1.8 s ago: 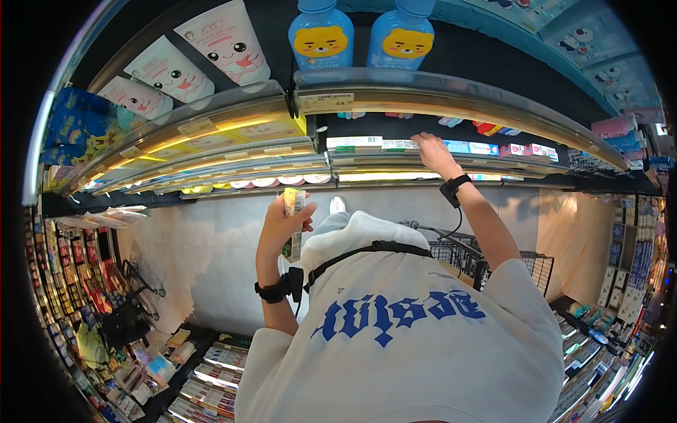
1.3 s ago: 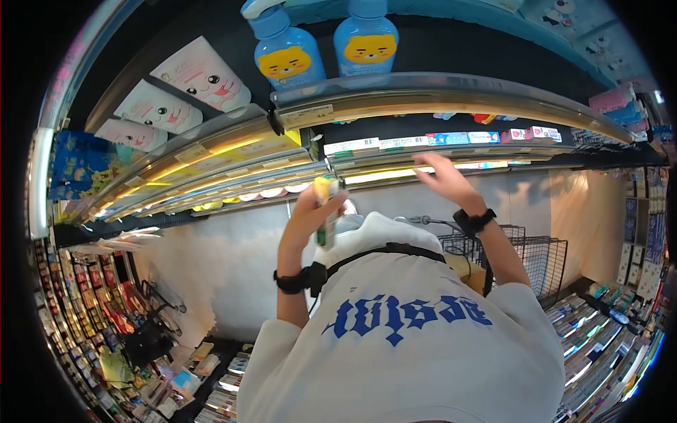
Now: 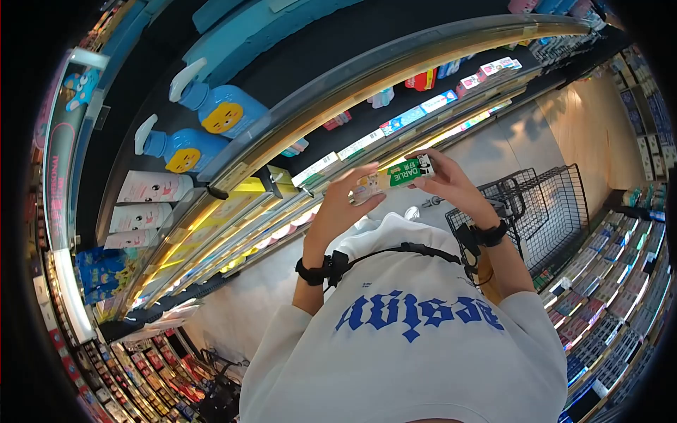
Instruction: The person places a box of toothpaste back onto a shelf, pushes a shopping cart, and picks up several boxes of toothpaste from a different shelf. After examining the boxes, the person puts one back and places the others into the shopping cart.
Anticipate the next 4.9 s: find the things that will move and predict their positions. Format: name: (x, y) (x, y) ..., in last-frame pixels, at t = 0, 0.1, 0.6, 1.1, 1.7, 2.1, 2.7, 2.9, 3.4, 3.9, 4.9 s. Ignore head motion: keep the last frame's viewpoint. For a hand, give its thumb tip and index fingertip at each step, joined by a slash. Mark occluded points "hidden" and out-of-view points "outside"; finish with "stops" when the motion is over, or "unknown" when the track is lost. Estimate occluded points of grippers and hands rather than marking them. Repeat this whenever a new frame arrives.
green and white Darlie toothpaste box: (392, 177) (387, 179) (374, 191) (381, 183) (358, 145) (352, 152) (361, 165) (360, 148) (356, 142) stops
left hand: (386, 199)/(379, 167) (381, 204)/(375, 171) (381, 205)/(379, 180) (346, 191)/(341, 179) (322, 174)/(313, 159) (331, 170)/(326, 157) (334, 171)/(339, 168) (325, 161)/(333, 161) (325, 171)/(322, 159) stops
right hand: (417, 183)/(407, 156) (411, 183)/(404, 150) (390, 205)/(386, 183) (396, 191)/(389, 175) (376, 142)/(368, 134) (375, 149)/(365, 139) (389, 163)/(375, 148) (388, 153)/(377, 140) (376, 138)/(364, 130) stops

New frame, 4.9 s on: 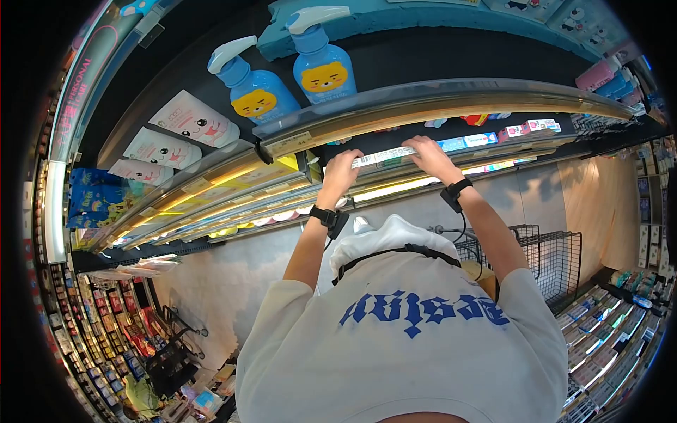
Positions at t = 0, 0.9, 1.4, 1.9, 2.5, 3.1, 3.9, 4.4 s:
green and white Darlie toothpaste box: (398, 153) (400, 152) (400, 151) (400, 152) (413, 151) hidden hidden hidden
black wire shopping cart: (531, 262) (531, 262) (531, 262) (531, 262) (531, 262) (531, 262) (523, 285) (520, 283)
left hand: (359, 168)/(361, 157) (354, 170)/(357, 158) (354, 169)/(357, 158) (354, 170)/(357, 158) (360, 176)/(364, 148) (476, 207)/(482, 200) (482, 285)/(500, 281) (481, 290)/(484, 280)
right hand: (413, 156)/(405, 145) (429, 158)/(421, 139) (429, 155)/(421, 141) (427, 154)/(423, 145) (435, 163)/(430, 142) (544, 272)/(552, 267) (480, 334)/(497, 333) (482, 355)/(485, 356)

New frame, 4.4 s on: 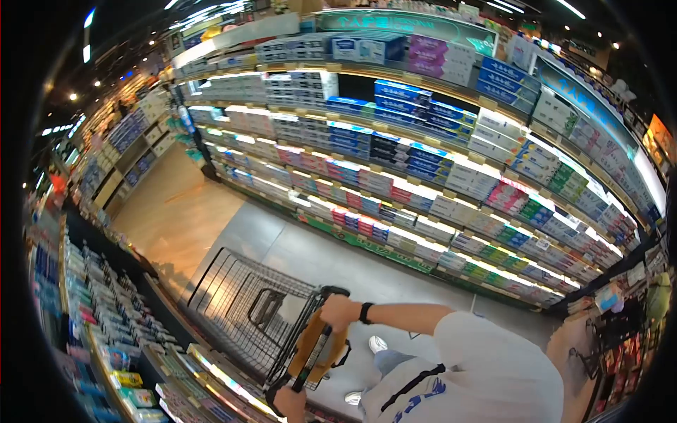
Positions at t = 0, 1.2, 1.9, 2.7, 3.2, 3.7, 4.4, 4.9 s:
black wire shopping cart: (267, 312) (246, 304) (236, 293) (225, 283) (220, 274) (213, 274) (214, 277) (207, 271)
left hand: (301, 389)/(293, 393) (262, 380)/(256, 381) (237, 367)/(232, 367) unknown
right hand: (336, 327)/(334, 319) (305, 322)/(304, 315) (281, 318)/(281, 310) (256, 300)/(256, 295) (247, 291)/(248, 285) (242, 287)/(244, 281) (233, 293)/(234, 287) (229, 285)/(228, 280)

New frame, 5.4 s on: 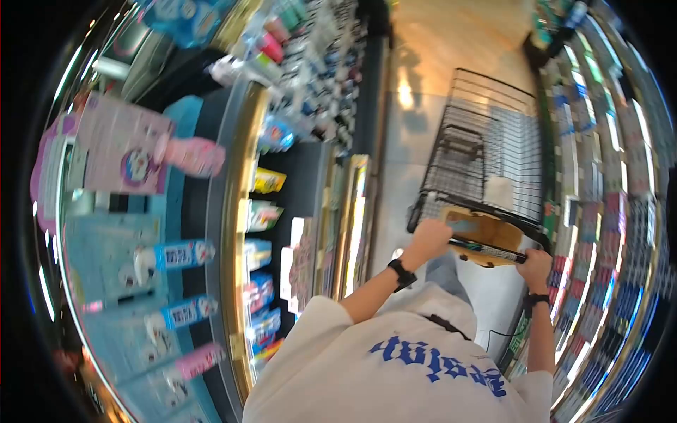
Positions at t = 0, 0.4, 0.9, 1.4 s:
black wire shopping cart: (484, 164) (480, 146) (475, 148) (473, 153)
left hand: (442, 242)/(440, 239) (457, 219)/(453, 212) (298, 249)/(285, 243) (291, 263)/(276, 257)
right hand: (518, 258)/(526, 260) (522, 235)/(530, 235) (526, 227)/(533, 220) (523, 236)/(530, 227)

